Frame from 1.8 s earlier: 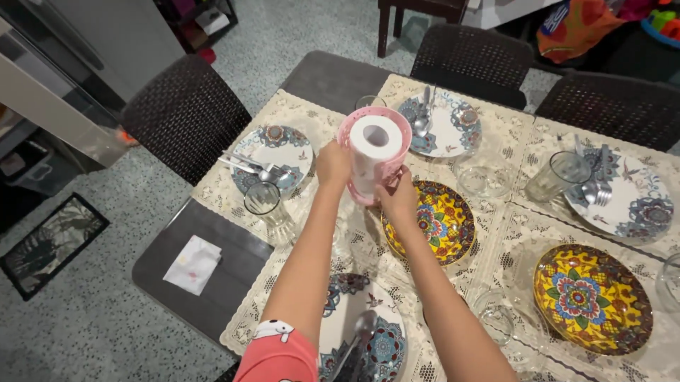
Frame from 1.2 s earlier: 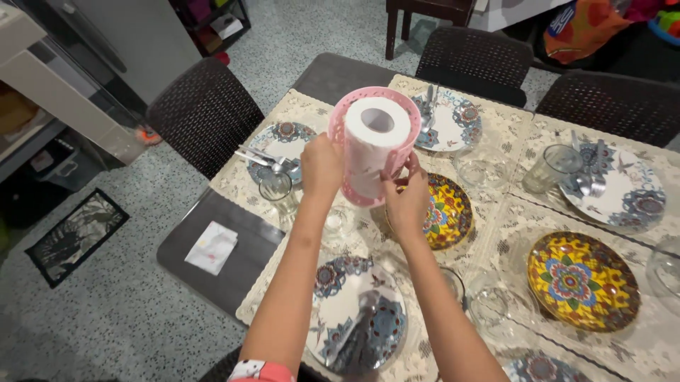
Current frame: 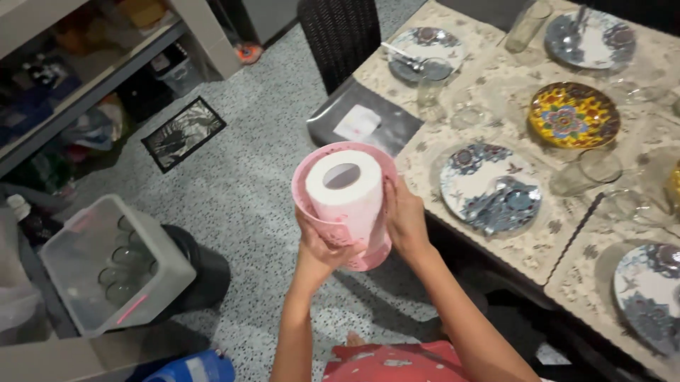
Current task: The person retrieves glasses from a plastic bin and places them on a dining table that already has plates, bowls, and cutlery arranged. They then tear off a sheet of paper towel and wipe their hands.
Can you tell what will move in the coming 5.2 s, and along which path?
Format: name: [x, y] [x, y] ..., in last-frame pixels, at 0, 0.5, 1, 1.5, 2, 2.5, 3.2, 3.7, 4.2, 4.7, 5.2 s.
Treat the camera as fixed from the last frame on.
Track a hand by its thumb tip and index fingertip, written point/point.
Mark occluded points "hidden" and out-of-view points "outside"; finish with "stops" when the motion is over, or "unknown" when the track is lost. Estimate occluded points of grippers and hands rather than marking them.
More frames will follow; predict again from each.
pink holder with paper towel roll: [346, 204] [324, 188] [327, 123] [332, 96] [334, 97] [344, 98] [341, 92] stops
folded white paper towel sheet: [358, 122] [358, 122] [358, 122] [358, 122] [372, 99] [388, 139] [357, 230] [570, 357] outside outside hidden
left hand: [362, 244]/[303, 195] [324, 224]/[282, 185] [317, 126]/[303, 106] [327, 103]/[315, 88] [327, 103]/[318, 89] [338, 105]/[329, 89] [354, 206]/[363, 206] [501, 331]/[517, 292] outside outside outside
right hand: [388, 182]/[385, 180] [353, 162]/[351, 160] [351, 89]/[348, 90] [362, 104]/[371, 93] [371, 125]/[375, 123] [403, 154]/[404, 154] [384, 234]/[385, 231] [512, 322]/[524, 279] outside outside outside

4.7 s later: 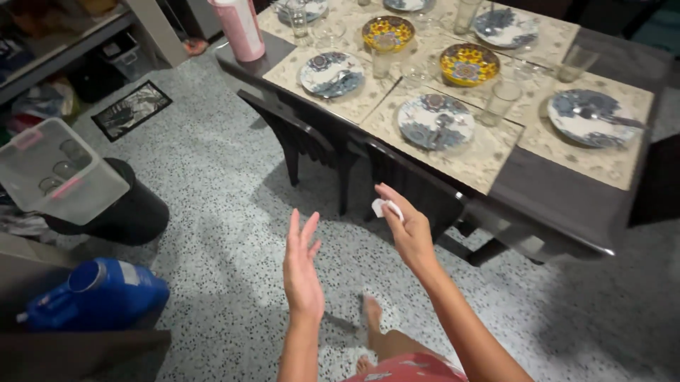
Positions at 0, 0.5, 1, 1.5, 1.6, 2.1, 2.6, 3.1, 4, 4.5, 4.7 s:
folded white paper towel sheet: [385, 208] [536, 284] outside outside outside outside outside outside outside outside outside
left hand: [291, 237]/[294, 209] [410, 309]/[412, 260] outside/[600, 350] [650, 362]/[643, 313] [656, 342]/[648, 299] outside/[671, 253] outside outside outside/[660, 327] outside/[675, 312] outside
right hand: [383, 205]/[379, 187] [550, 278]/[532, 253] outside outside outside outside outside outside outside outside outside

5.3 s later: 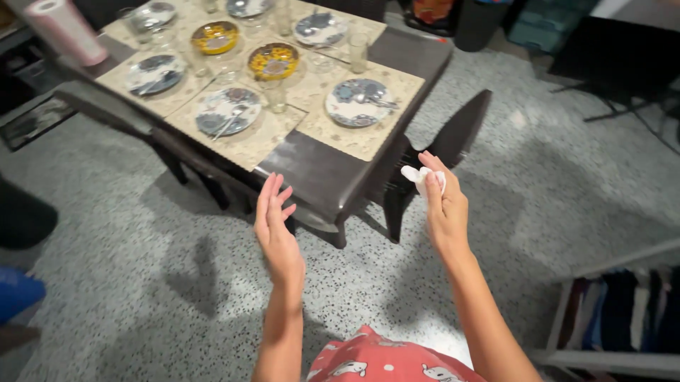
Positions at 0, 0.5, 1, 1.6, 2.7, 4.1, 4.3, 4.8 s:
folded white paper towel sheet: [421, 178] [467, 187] [426, 182] [350, 183] [254, 211] [117, 156] [98, 138] [59, 130]
left hand: [271, 199]/[274, 175] [328, 194]/[330, 172] [295, 198]/[298, 177] [222, 230]/[227, 203] [127, 274]/[137, 241] outside/[16, 182] outside outside
right hand: [431, 174]/[424, 158] [478, 185]/[471, 169] [435, 177]/[427, 161] [358, 177]/[349, 159] [258, 206]/[253, 186] [118, 149]/[118, 141] [96, 129]/[95, 124] [55, 119]/[56, 119]

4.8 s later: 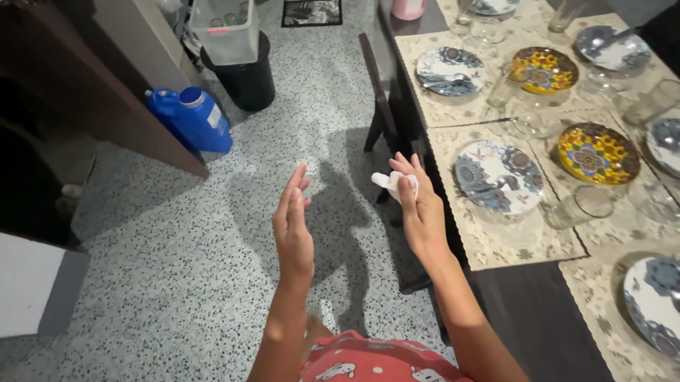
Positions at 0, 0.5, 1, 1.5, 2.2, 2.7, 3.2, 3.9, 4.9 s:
folded white paper towel sheet: [392, 185] [337, 116] [270, 63] outside outside outside outside outside [286, 35]
left hand: [291, 192]/[302, 166] [254, 111]/[266, 95] [194, 60]/[209, 51] outside outside outside outside outside [256, 15]/[278, 18]
right hand: [403, 179]/[394, 165] [343, 109]/[341, 101] [273, 57]/[272, 53] outside outside outside outside outside [287, 31]/[303, 24]

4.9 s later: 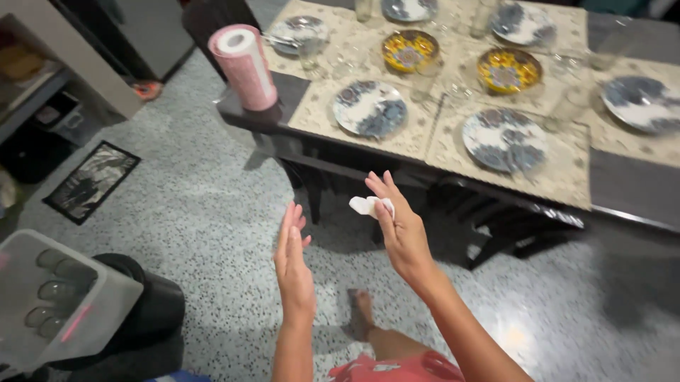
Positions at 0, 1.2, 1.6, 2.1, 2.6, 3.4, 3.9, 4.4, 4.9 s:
folded white paper towel sheet: [370, 207] outside outside outside outside outside outside outside outside
left hand: [290, 228]/[292, 203] [610, 336]/[578, 290] outside/[586, 355] outside outside outside outside outside outside
right hand: [376, 203]/[369, 180] outside outside outside outside outside outside outside outside

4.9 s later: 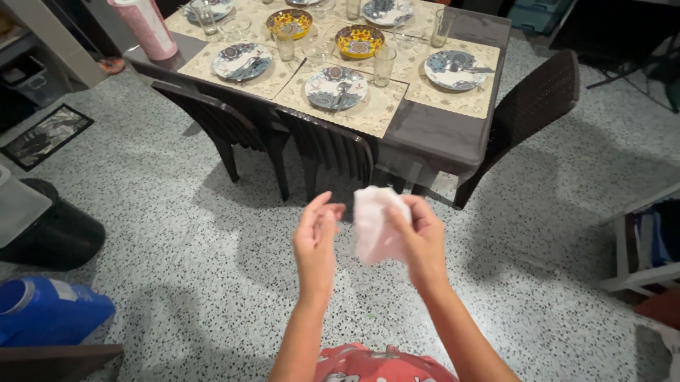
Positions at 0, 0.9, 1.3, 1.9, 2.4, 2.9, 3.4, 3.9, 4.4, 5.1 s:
folded white paper towel sheet: [379, 223] [421, 206] [411, 208] [405, 211] [413, 209] [425, 202] [461, 192] [471, 162] [468, 113] [437, 88]
left hand: [330, 213]/[331, 194] [340, 214]/[316, 180] [338, 215]/[315, 182] [338, 217]/[318, 185] [342, 219]/[322, 188] unknown
right hand: [391, 207]/[387, 201] [430, 212]/[417, 188] [423, 214]/[405, 192] [416, 215]/[402, 188] [423, 212]/[412, 185] [437, 204]/[425, 180] [470, 195]/[459, 171] [482, 169]/[471, 142] [480, 118]/[468, 94] [432, 90]/[437, 78]

